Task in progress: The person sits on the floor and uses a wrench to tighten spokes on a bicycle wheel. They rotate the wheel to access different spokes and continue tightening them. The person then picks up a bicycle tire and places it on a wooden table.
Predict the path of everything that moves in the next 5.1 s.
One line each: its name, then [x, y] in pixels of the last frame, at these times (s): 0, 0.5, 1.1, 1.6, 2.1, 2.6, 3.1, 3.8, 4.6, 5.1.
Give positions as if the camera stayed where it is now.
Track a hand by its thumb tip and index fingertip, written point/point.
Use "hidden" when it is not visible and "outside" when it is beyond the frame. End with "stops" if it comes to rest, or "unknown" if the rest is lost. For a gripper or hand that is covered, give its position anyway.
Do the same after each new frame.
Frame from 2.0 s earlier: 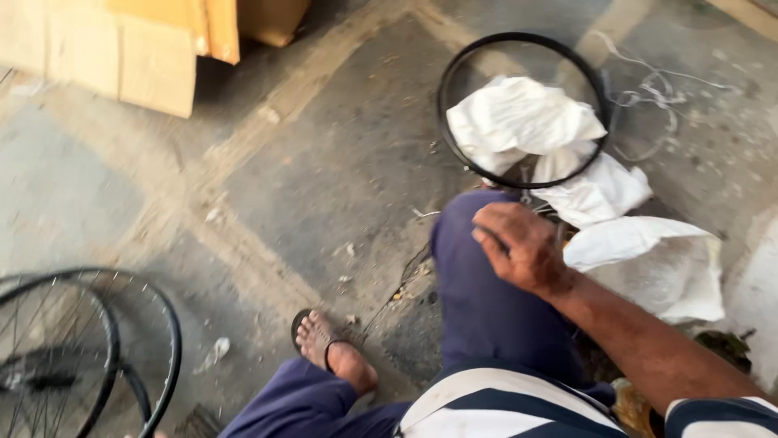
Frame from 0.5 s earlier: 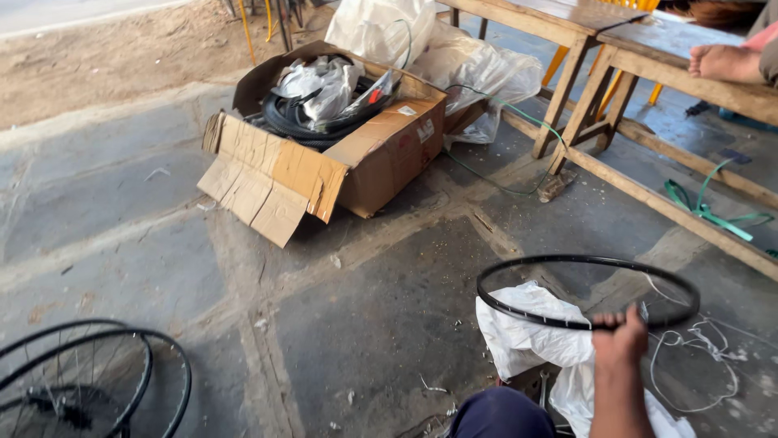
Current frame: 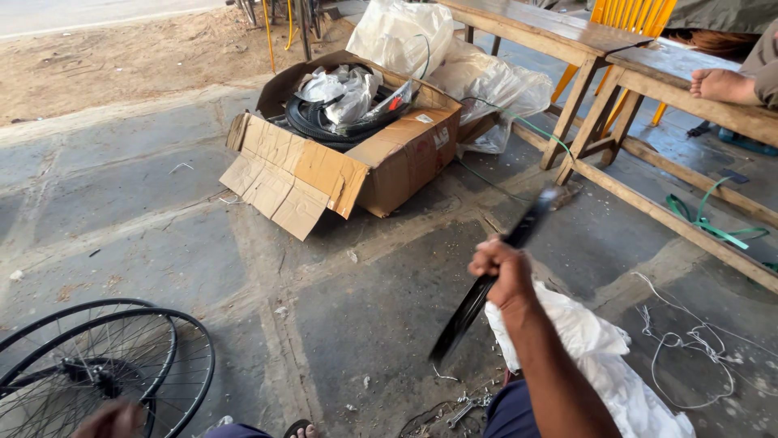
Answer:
black spokeless bicycle rim: [492, 280] [378, 339] [353, 326] [356, 318] [353, 321] [347, 322] [344, 323] [341, 322] stops
left hand: [134, 390]/[127, 385] [367, 349]/[357, 347] [374, 334]/[372, 336] [374, 310]/[370, 314] [371, 311]/[366, 315] [362, 312]/[357, 315] [360, 312]/[355, 315] [357, 315]/[351, 318] stops
right hand: [483, 247]/[498, 252] [378, 288]/[385, 302] [375, 334]/[375, 334] [374, 417]/[378, 414] outside/[381, 437] outside outside [356, 428]/[371, 426] outside outside

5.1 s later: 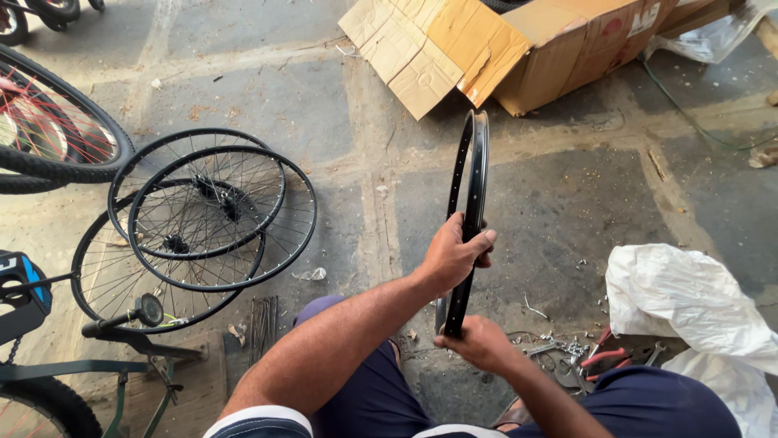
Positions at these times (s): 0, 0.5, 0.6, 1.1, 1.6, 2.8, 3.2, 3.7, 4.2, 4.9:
black spokeless bicycle rim: [464, 225] [457, 222] [456, 222] [489, 243] [496, 199] outside outside outside outside outside
left hand: [493, 230]/[481, 229] [455, 227]/[442, 216] [434, 217]/[422, 206] [411, 204]/[402, 169] [338, 347]/[324, 329] [550, 246]/[546, 210] [384, 253]/[376, 239] [509, 23]/[497, 32] outside outside
right hand: [434, 341]/[447, 343] [483, 308]/[487, 286] [506, 274]/[516, 251] [492, 228]/[499, 211] [502, 176]/[512, 168] outside outside outside outside outside

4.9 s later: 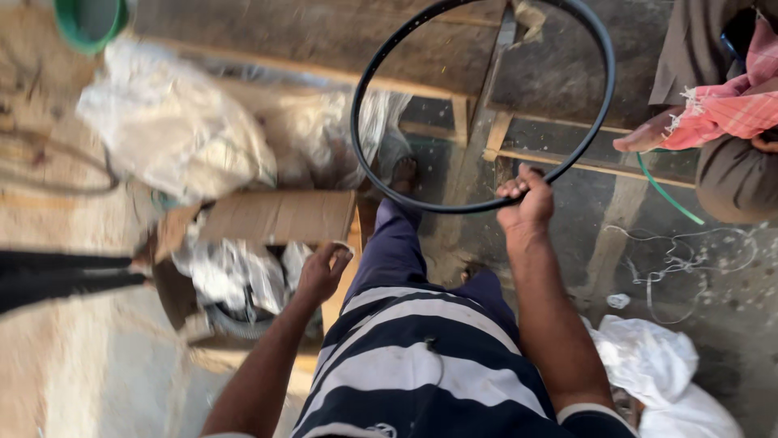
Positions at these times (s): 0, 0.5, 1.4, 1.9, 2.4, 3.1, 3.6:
black spokeless bicycle rim: [483, 100] [497, 98] [481, 98] [477, 95] [463, 102] [470, 100] [474, 104]
left hand: [349, 258]/[343, 252] [416, 32]/[419, 12] outside outside outside outside outside
right hand: [524, 163]/[532, 173] [508, 191]/[495, 193] [490, 190]/[468, 202] [494, 180]/[485, 206] [473, 193]/[459, 205] [496, 190]/[479, 205] [509, 178]/[492, 196]

